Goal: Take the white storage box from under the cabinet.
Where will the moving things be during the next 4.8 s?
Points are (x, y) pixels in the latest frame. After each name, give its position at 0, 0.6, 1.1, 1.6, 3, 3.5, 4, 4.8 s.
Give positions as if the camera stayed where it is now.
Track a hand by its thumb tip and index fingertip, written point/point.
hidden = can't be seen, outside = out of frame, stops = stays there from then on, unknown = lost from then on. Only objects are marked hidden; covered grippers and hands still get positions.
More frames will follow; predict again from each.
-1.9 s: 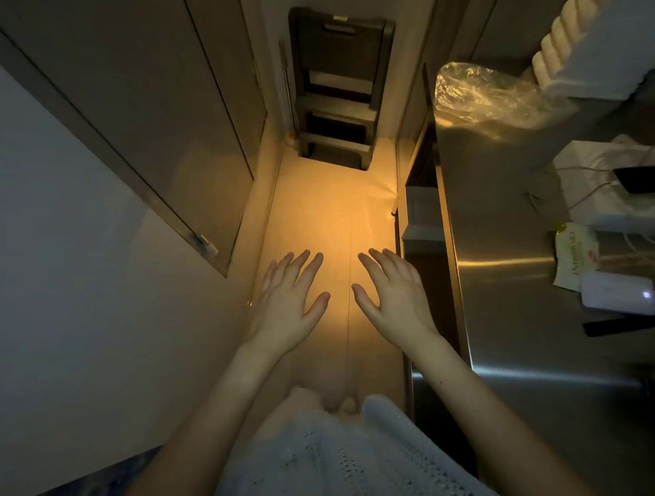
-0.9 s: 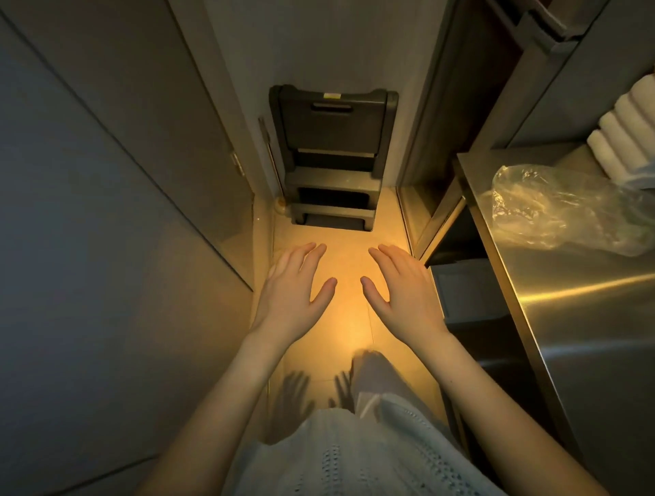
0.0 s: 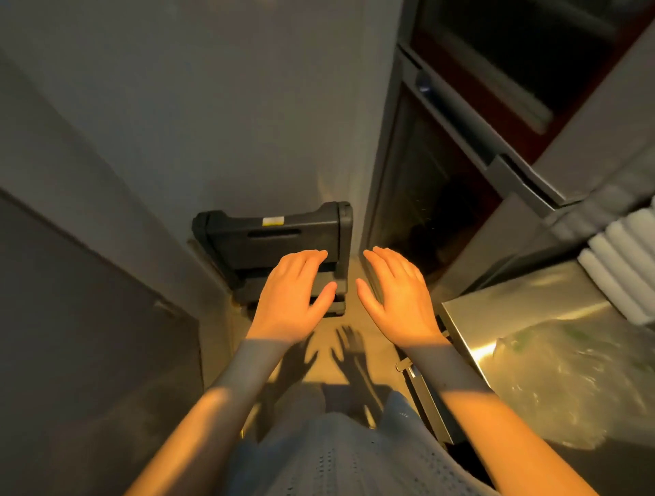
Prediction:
white storage box: (459, 394) (459, 394) (459, 394) (459, 394) (459, 394) (459, 394) (459, 395) (442, 413)
left hand: (332, 282)/(326, 252) (403, 299)/(422, 280) (408, 383)/(430, 364) (411, 371)/(435, 368) (422, 397)/(437, 394) (433, 391)/(445, 384) (430, 389)/(440, 382) (414, 396)/(430, 389)
right hand: (361, 279)/(368, 253) (420, 321)/(448, 316) (425, 423)/(456, 426) (432, 414)/(456, 435) (431, 413)/(446, 419) (445, 415)/(462, 422) (440, 416)/(456, 430) (421, 438)/(434, 448)

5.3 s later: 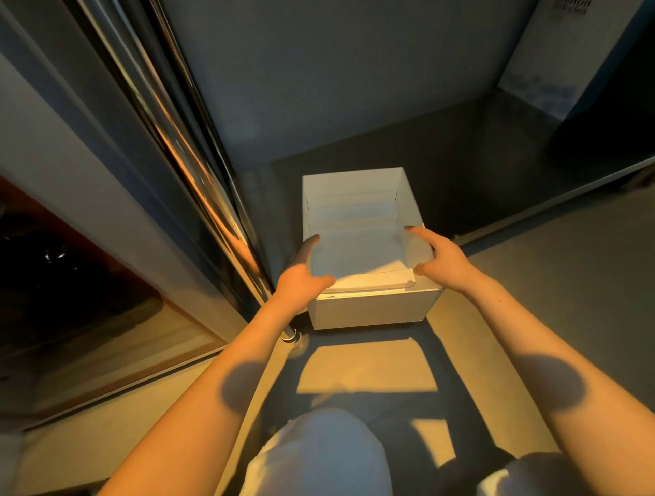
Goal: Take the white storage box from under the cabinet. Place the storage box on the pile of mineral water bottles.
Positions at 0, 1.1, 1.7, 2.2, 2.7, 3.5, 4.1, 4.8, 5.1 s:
white storage box: (363, 245) outside hidden hidden hidden hidden hidden hidden hidden
left hand: (335, 276)/(316, 233) (472, 252)/(500, 175) unknown
right hand: (415, 270)/(407, 227) outside unknown

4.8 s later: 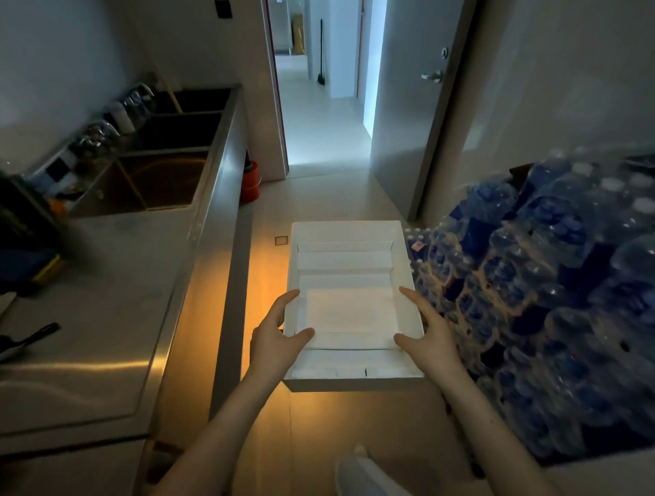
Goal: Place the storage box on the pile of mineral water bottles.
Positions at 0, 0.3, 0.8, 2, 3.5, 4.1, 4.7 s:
white storage box: (350, 304) (346, 215) (347, 151) (467, 118) (461, 138) (473, 149) (496, 156)
left hand: (315, 327)/(297, 291) (318, 235)/(303, 209) (324, 158)/(321, 138) (444, 118)/(461, 101) (436, 137)/(456, 117) (450, 145)/(469, 128) (475, 150)/(494, 136)
right hand: (397, 338)/(400, 290) (383, 238)/(385, 203) (369, 174)/(379, 148) (459, 144)/(489, 124) (456, 165)/(489, 144) (467, 173)/(501, 156) (492, 176)/(526, 164)

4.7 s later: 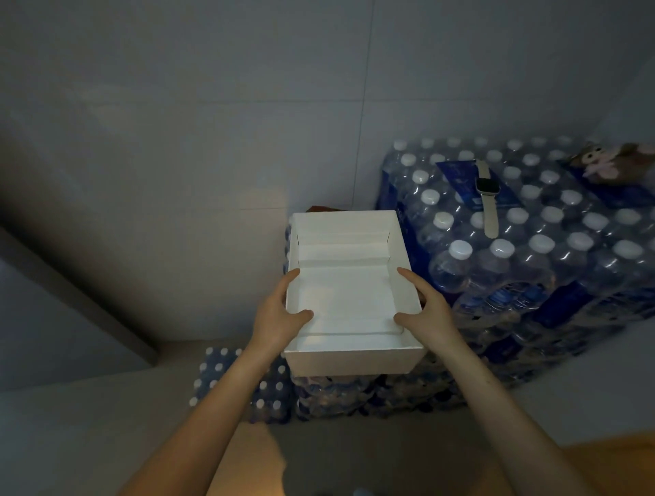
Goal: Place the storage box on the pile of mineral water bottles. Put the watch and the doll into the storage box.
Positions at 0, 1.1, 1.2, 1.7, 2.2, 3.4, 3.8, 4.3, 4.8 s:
white storage box: (350, 291) (343, 270) (343, 271) (344, 276) stops
left hand: (311, 309)/(297, 268) (306, 294)/(291, 257) (307, 295)/(291, 259) (313, 283)/(301, 250) (364, 350)/(361, 318) outside/(647, 387) outside/(639, 230) (532, 203)/(518, 180) (508, 182)/(488, 166)
right hand: (396, 320)/(399, 272) (383, 296)/(392, 254) (384, 299)/(391, 257) (383, 281)/(386, 248) (419, 355)/(426, 323) outside outside (628, 195)/(615, 174) (616, 168)/(619, 146)

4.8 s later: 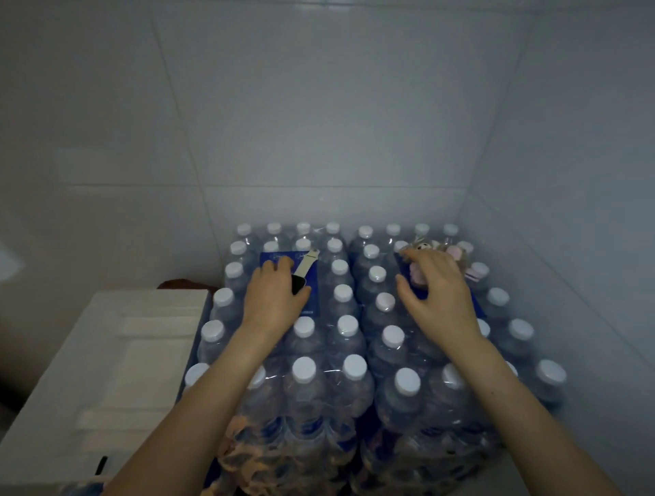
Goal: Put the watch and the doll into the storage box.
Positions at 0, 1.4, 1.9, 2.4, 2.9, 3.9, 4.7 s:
smartwatch with pale strap: (297, 282) (301, 281) (158, 350) outside outside (123, 351) (132, 358)
small plush bear doll in pink: (438, 260) (396, 262) (270, 299) (23, 411) (85, 366) (146, 350) (146, 352)
left hand: (307, 283)/(290, 263) (320, 282)/(300, 262) (186, 348)/(159, 321) outside outside (137, 352)/(123, 350) (144, 362)/(127, 355)
right hand: (401, 278)/(404, 253) (387, 288)/(405, 250) (251, 335)/(269, 282) outside/(5, 398) (56, 400)/(80, 353) (120, 367)/(154, 339) (123, 370)/(157, 346)

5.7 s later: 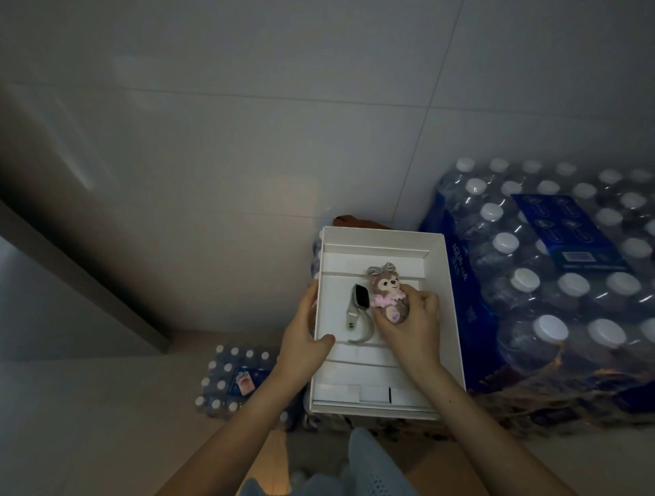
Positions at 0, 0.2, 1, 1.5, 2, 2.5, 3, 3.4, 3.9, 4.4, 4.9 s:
white storage box: (384, 321) (384, 321) (384, 321) (384, 320) (384, 325) (258, 407) outside outside outside (92, 417) (137, 413)
smartwatch with pale strap: (360, 299) (360, 299) (360, 299) (360, 299) (358, 303) (239, 371) outside outside outside (87, 409) (133, 408)
small plush bear doll in pink: (389, 295) (381, 296) (386, 307) (391, 309) (391, 314) (269, 389) outside outside outside (97, 408) (141, 407)
left hand: (330, 335)/(317, 281) (326, 336)/(317, 285) (323, 330)/(321, 280) (330, 331)/(320, 281) (331, 338)/(320, 286) (194, 445)/(176, 373) outside outside outside (63, 445)/(53, 416) (114, 433)/(108, 412)
right hand: (373, 310)/(396, 287) (367, 313)/(392, 294) (392, 316)/(408, 291) (427, 334)/(434, 300) (432, 345)/(433, 297) (340, 413)/(319, 356) outside/(32, 459) outside (4, 450)/outside (125, 412)/(120, 387) (164, 410)/(156, 390)

